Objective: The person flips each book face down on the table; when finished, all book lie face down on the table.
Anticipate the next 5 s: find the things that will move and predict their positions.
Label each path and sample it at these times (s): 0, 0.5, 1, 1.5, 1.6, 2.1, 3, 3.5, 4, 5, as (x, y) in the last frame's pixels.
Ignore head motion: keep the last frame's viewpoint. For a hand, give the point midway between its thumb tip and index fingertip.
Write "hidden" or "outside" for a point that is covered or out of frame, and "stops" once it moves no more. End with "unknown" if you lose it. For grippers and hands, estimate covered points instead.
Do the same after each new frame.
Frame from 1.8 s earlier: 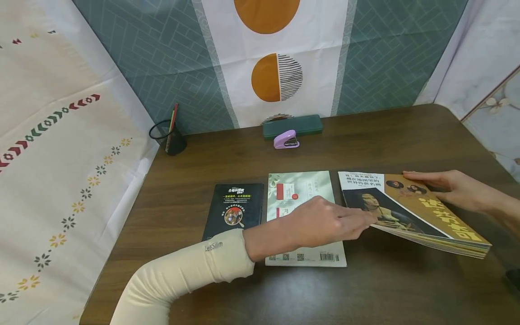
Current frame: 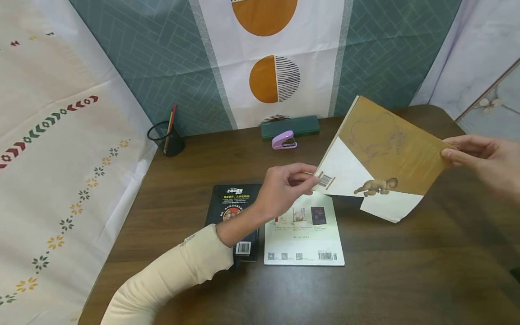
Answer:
large ochre and white art book: (383, 158) (373, 179) (370, 190) (370, 197) (370, 197) (368, 202) (367, 204) stops
left hand: (316, 178) (318, 210) (328, 231) (336, 243) (338, 245) (348, 254) (356, 258) (353, 258) (331, 217) (320, 205)
right hand: (441, 147) (417, 142) (397, 141) (389, 143) (388, 143) (379, 146) (365, 152) (360, 156) (369, 176) (395, 196)

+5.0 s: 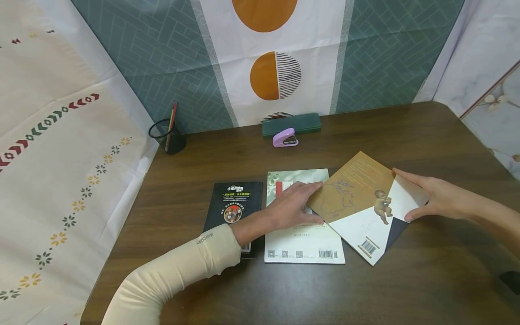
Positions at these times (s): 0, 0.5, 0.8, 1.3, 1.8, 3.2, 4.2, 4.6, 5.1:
large ochre and white art book: (367, 204) (367, 204) (368, 204) (368, 205) (371, 206) (380, 208) (389, 209) stops
left hand: (321, 203) (322, 202) (323, 204) (324, 215) (326, 220) (340, 233) (348, 237) (335, 232) (296, 213)
right hand: (397, 194) (398, 196) (399, 194) (402, 191) (403, 187) (403, 180) stops

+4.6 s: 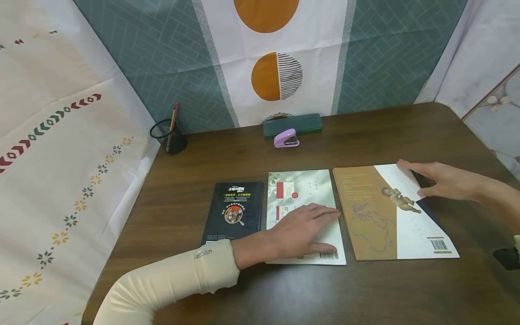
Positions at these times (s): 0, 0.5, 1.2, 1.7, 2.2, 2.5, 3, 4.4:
left hand: (336, 233) (297, 214) (244, 206) (237, 211) unknown
right hand: (405, 180) (404, 181) (380, 182) (366, 198) (364, 212) (363, 214) (358, 217) (356, 212)

